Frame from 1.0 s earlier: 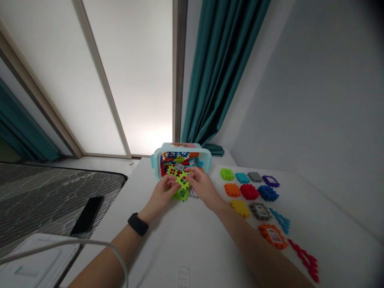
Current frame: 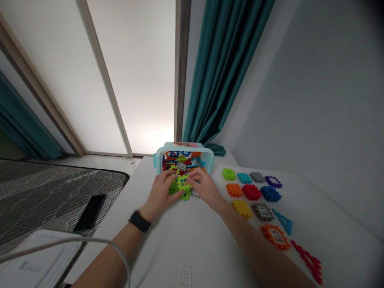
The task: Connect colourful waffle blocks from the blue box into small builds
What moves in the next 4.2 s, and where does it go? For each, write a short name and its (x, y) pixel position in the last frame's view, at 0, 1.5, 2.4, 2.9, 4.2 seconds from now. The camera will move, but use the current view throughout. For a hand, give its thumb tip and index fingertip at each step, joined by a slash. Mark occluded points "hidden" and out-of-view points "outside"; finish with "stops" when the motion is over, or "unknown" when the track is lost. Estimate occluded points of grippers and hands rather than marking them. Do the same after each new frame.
left hand: (181, 191)/(180, 177) (183, 193)/(181, 180) (181, 190)/(178, 176) (177, 184)/(178, 177) (176, 180)/(174, 177)
right hand: (186, 177)/(190, 178) (190, 181)/(186, 177) (188, 187)/(184, 168) (188, 177)/(186, 180) (186, 188)/(183, 183)

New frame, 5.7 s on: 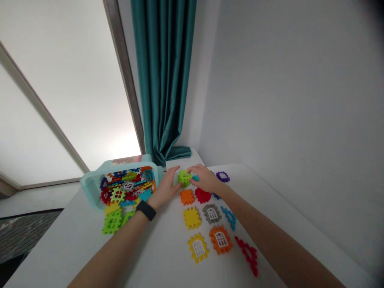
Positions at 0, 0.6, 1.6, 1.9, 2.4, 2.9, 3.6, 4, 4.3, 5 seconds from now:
left hand: (181, 184)/(181, 167) (182, 186)/(181, 171) (180, 186)/(182, 173) (181, 185)/(182, 173) (181, 186)/(180, 171) (180, 187)/(179, 172) (127, 211)/(133, 205) (102, 220)/(112, 215) (90, 218)/(100, 214) (101, 226)/(109, 216)
right hand: (191, 180)/(187, 175) (187, 181)/(185, 178) (188, 183)/(186, 179) (188, 183)/(186, 179) (188, 181)/(186, 176) (188, 182)/(184, 178) (153, 207)/(146, 205) (133, 215)/(123, 212) (130, 204)/(120, 201) (124, 205)/(118, 203)

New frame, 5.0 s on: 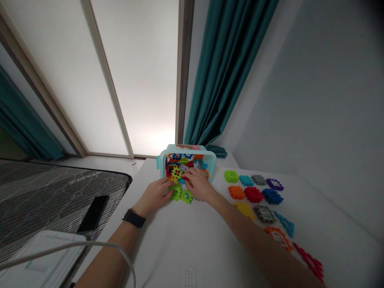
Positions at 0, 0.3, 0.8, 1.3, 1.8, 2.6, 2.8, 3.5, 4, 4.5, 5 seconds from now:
lime green window waffle block: (176, 192) (176, 192) (187, 193) (193, 194) (191, 191) (196, 195) (196, 195) (196, 193) (195, 196) (191, 192) (192, 193)
left hand: (172, 192)/(176, 186) (171, 201)/(175, 186) (183, 202)/(184, 188) (190, 203)/(191, 188) (186, 199)/(187, 185) (193, 196)/(191, 197) (194, 195)/(192, 201) (193, 196)/(190, 195) (192, 197)/(190, 188) (191, 194)/(189, 186) (190, 203)/(189, 185)
right hand: (186, 182)/(181, 179) (190, 194)/(185, 189) (195, 202)/(192, 188) (198, 195)/(195, 187) (202, 200)/(197, 188) (203, 198)/(198, 195) (201, 194)/(199, 193) (202, 192)/(200, 196) (203, 198)/(197, 192) (198, 202)/(194, 194) (199, 202)/(195, 195)

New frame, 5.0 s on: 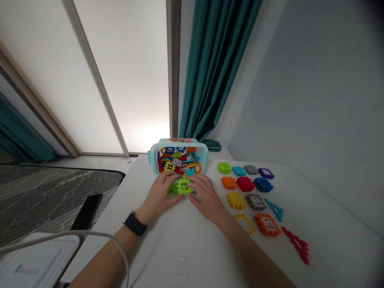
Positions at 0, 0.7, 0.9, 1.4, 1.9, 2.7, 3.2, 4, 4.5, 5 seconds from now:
lime green window waffle block: (184, 186) (186, 185) (195, 187) (227, 175) (226, 166) stops
left hand: (181, 195)/(180, 178) (181, 194)/(182, 182) (189, 197)/(191, 183) (223, 183)/(226, 171) (224, 172)/(223, 158) (221, 171)/(222, 163) (222, 172)/(220, 161) (220, 171)/(219, 161) (224, 175)/(226, 161) (212, 189)/(220, 178)
right hand: (190, 194)/(186, 187) (194, 192)/(187, 187) (202, 195)/(195, 185) (235, 183)/(229, 172) (233, 168)/(228, 160) (229, 170)/(226, 165) (229, 170)/(225, 166) (229, 171)/(227, 167) (234, 168)/(229, 162) (233, 180)/(225, 178)

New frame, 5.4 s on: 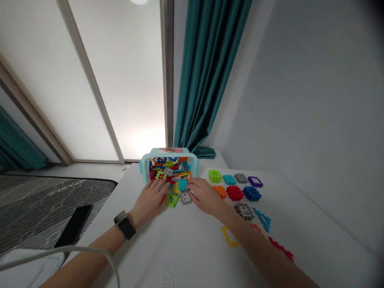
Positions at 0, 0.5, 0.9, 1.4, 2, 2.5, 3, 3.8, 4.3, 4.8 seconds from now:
lime green waffle block: (158, 196) (158, 196) (158, 200) (156, 204) (147, 211) stops
solid yellow waffle block: (160, 187) (160, 187) (160, 187) (160, 187) (160, 187) (163, 190) (164, 192) (167, 201) stops
left hand: (166, 196)/(172, 187) (155, 200)/(158, 190) (158, 205)/(160, 193) (163, 206)/(166, 198) (157, 204)/(163, 197) (156, 201)/(162, 195) (158, 195)/(163, 195) (160, 195)/(164, 195) (166, 209)/(167, 195) (165, 207)/(167, 197)
right hand: (190, 194)/(186, 193) (174, 208)/(169, 203) (176, 214)/(169, 206) (172, 216)/(162, 206) (175, 215)/(167, 207) (172, 214)/(166, 203) (169, 215)/(162, 204) (173, 209)/(171, 200) (177, 210)/(173, 203) (177, 208)/(172, 198)

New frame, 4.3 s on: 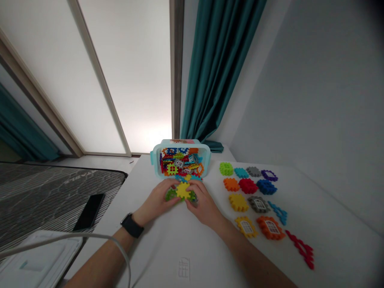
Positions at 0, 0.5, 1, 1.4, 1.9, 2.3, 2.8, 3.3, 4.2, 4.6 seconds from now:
left hand: (179, 198)/(180, 185) (179, 196)/(180, 186) (177, 190)/(178, 187) (178, 194)/(178, 185) (176, 194)/(179, 185) (178, 199)/(181, 184) (180, 198)/(177, 191) (179, 202)/(182, 185) (182, 202)/(179, 189) (186, 202)/(181, 190)
right hand: (190, 200)/(186, 193) (190, 198)/(185, 188) (187, 196)/(187, 185) (188, 195)/(185, 189) (188, 198)/(184, 184) (187, 198)/(186, 183) (192, 195)/(186, 182) (192, 196)/(183, 187) (188, 201)/(183, 186) (191, 201)/(186, 185)

